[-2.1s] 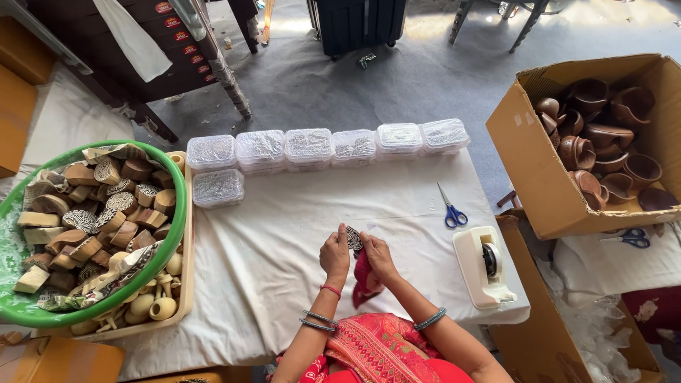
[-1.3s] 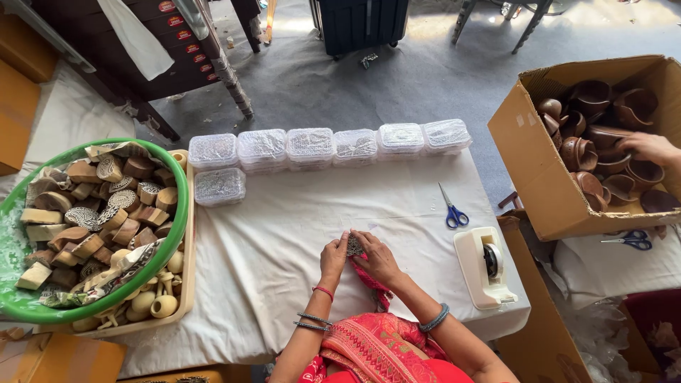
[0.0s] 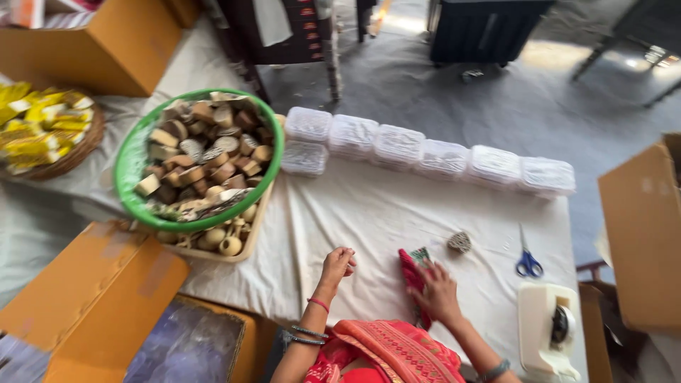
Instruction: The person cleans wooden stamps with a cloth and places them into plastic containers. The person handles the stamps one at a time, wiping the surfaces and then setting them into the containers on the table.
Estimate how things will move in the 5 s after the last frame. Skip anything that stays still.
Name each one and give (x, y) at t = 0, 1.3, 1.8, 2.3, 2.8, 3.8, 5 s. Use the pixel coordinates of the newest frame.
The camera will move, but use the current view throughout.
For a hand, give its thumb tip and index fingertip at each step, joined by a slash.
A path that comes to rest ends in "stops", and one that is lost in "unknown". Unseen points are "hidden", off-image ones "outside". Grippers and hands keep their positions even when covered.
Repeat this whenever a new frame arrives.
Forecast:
oval carved wooden stamp: hidden hidden (199, 170) (251, 174) (368, 214) (407, 223) (405, 236)
red wiping cloth: (413, 274) (435, 253) (435, 253) (433, 254) (437, 264) (409, 244) (419, 247)
left hand: (351, 250)/(354, 254) (223, 184)/(221, 186) (198, 173)/(192, 162) (230, 168)/(257, 164) (357, 208)/(372, 208) (396, 219)/(413, 216) (402, 222)/(418, 224)
right hand: (412, 289)/(418, 261) (433, 269)/(439, 253) (432, 270)/(439, 254) (430, 269)/(437, 254) (440, 251)/(443, 246) (408, 251)/(409, 238) (419, 249)/(421, 236)

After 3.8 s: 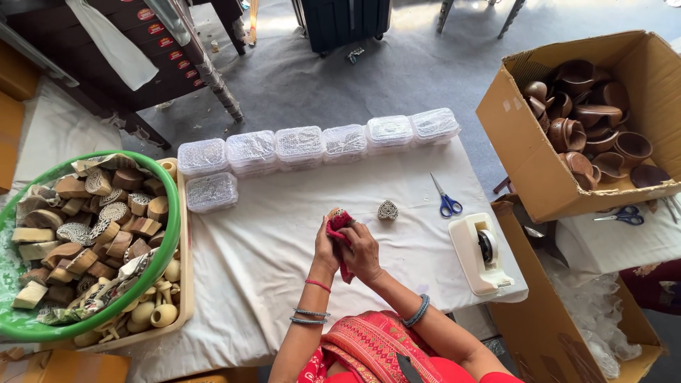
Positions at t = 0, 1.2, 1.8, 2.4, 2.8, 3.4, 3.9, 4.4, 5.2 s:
oval carved wooden stamp: (335, 216) (338, 229) (345, 224) (346, 216) (345, 212) (344, 223) (350, 214) (345, 217) (332, 220)
red wiping cloth: (340, 236) (351, 235) (362, 251) (357, 232) (353, 227) (348, 233) (360, 221) (356, 221) (363, 232)
left hand: (323, 216)/(338, 207) (330, 217)/(346, 213) (330, 211)/(351, 228) (333, 203)/(355, 210) (335, 202)/(346, 201) (332, 201)/(342, 201) (340, 199)/(357, 218) (339, 205)/(353, 216) (319, 211)/(340, 217)
right hand: (342, 242)/(338, 231) (351, 237)/(348, 224) (353, 233)/(352, 218) (350, 232)/(353, 215) (352, 227)/(351, 209) (353, 228)/(345, 212) (346, 219)/(358, 198) (344, 221)/(355, 198) (357, 209)/(364, 194)

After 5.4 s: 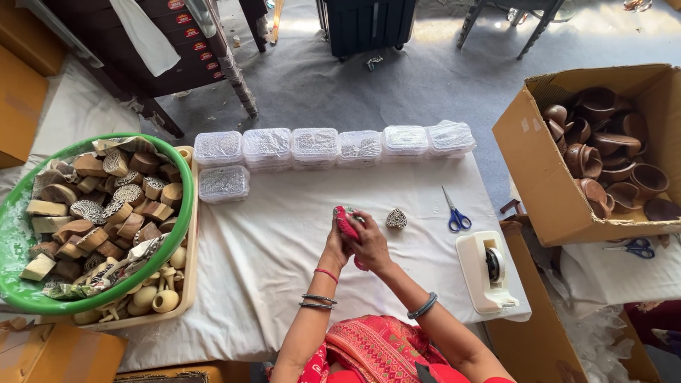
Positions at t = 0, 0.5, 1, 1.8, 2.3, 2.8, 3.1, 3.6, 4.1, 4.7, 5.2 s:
oval carved wooden stamp: (339, 216) (344, 226) (346, 219) (356, 230) (354, 214) (356, 215) (351, 215) (353, 219) (351, 211) (346, 213) (352, 213)
red wiping cloth: (347, 227) (349, 229) (348, 233) (367, 233) (365, 234) (369, 242) (369, 227) (363, 216) (363, 223) (364, 202) (363, 223)
left hand: (335, 212)/(353, 217) (337, 214)/(348, 231) (337, 211)/(349, 226) (349, 211)/(360, 223) (349, 212)/(359, 212) (359, 220)/(356, 204) (355, 220)/(350, 208) (360, 223)/(357, 223) (344, 205)/(355, 209) (351, 209)/(357, 210) (343, 211)/(358, 211)
right hand: (351, 235)/(348, 213) (355, 233)/(352, 222) (355, 236)/(354, 227) (355, 214)/(372, 222) (352, 226)/(363, 210) (367, 222)/(368, 220) (364, 220)/(369, 214) (364, 227)/(360, 213) (361, 216)/(362, 199) (360, 220)/(356, 201) (354, 222)/(363, 198)

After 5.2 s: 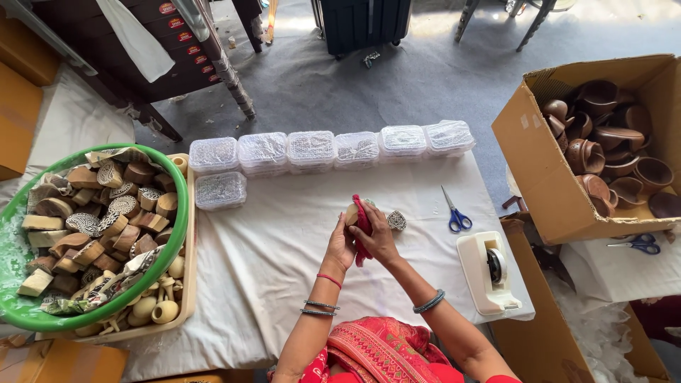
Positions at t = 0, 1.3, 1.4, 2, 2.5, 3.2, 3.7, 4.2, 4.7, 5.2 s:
oval carved wooden stamp: (351, 215) (366, 224) (364, 225) (366, 221) (355, 225) (354, 230) (348, 227) (348, 226) (361, 236) (354, 232)
red wiping cloth: (362, 226) (374, 240) (378, 237) (370, 242) (378, 245) (364, 224) (358, 225) (366, 238) (375, 232) (365, 225)
left hand: (341, 214)/(357, 213) (367, 234)/(364, 218) (366, 232)/(363, 218) (360, 232)/(362, 214) (364, 232)/(356, 216) (361, 237)/(343, 204) (360, 235)/(338, 203) (360, 230)/(330, 201) (373, 243)/(348, 210) (366, 240)/(345, 209)
right hand: (352, 225)/(361, 201) (377, 208)/(375, 212) (385, 207)/(380, 210) (361, 228)/(372, 211) (367, 233)/(372, 222) (369, 234)/(361, 216) (362, 239)/(354, 223) (366, 245)/(355, 230) (378, 239)/(372, 225) (368, 244)/(359, 230)

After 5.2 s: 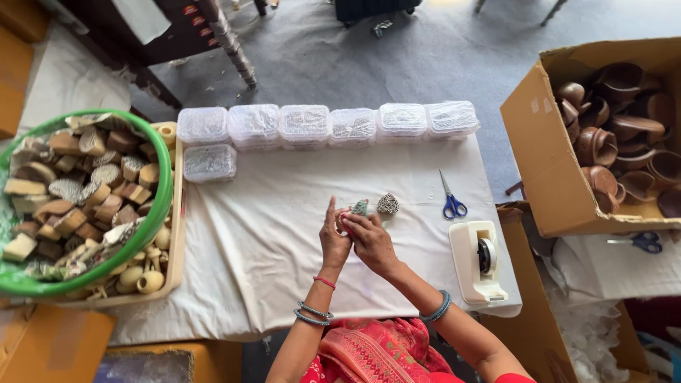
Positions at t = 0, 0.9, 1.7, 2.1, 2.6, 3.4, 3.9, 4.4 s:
oval carved wooden stamp: (342, 219) (339, 204) (325, 206) (330, 206) (334, 205) (338, 208) (334, 211) (328, 214)
red wiping cloth: (352, 213) (347, 225) (338, 200) (336, 232) (340, 221) (343, 231) (353, 233) (340, 213)
left hand: (354, 227)/(334, 195) (350, 210)/(332, 183) (339, 211)/(322, 184) (340, 215)/(320, 190) (340, 217)/(326, 193) (341, 219)/(332, 196) (328, 209)/(338, 202) (319, 209)/(330, 205)
right hand: (354, 232)/(346, 218) (350, 219)/(349, 201) (339, 218)/(332, 202) (341, 212)/(340, 196) (342, 212)/(343, 199) (344, 211)/(351, 197) (351, 215)/(353, 207) (337, 232)/(330, 218)

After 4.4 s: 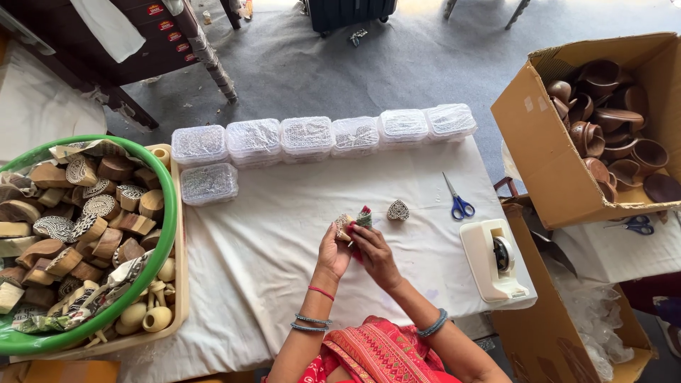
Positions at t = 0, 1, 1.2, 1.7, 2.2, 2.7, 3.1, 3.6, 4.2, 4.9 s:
red wiping cloth: (361, 226) (357, 237) (351, 224) (359, 252) (373, 254) (369, 233) (364, 228) (358, 231) stops
left hand: (334, 223)/(345, 218) (353, 236)/(337, 209) (350, 234)/(336, 207) (351, 230)/(342, 217) (346, 225)/(346, 215) (345, 225)/(348, 222) (350, 226)/(359, 221) (344, 225)/(354, 219) (338, 223)/(350, 219) (335, 219)/(346, 216)
right hand: (360, 245)/(352, 232) (362, 230)/(360, 218) (356, 244)/(345, 228) (355, 234)/(361, 216) (367, 230)/(367, 222) (372, 240)/(362, 227) (356, 244)/(359, 219) (356, 244)/(357, 223) (359, 253)/(349, 234) (362, 260)/(348, 242)

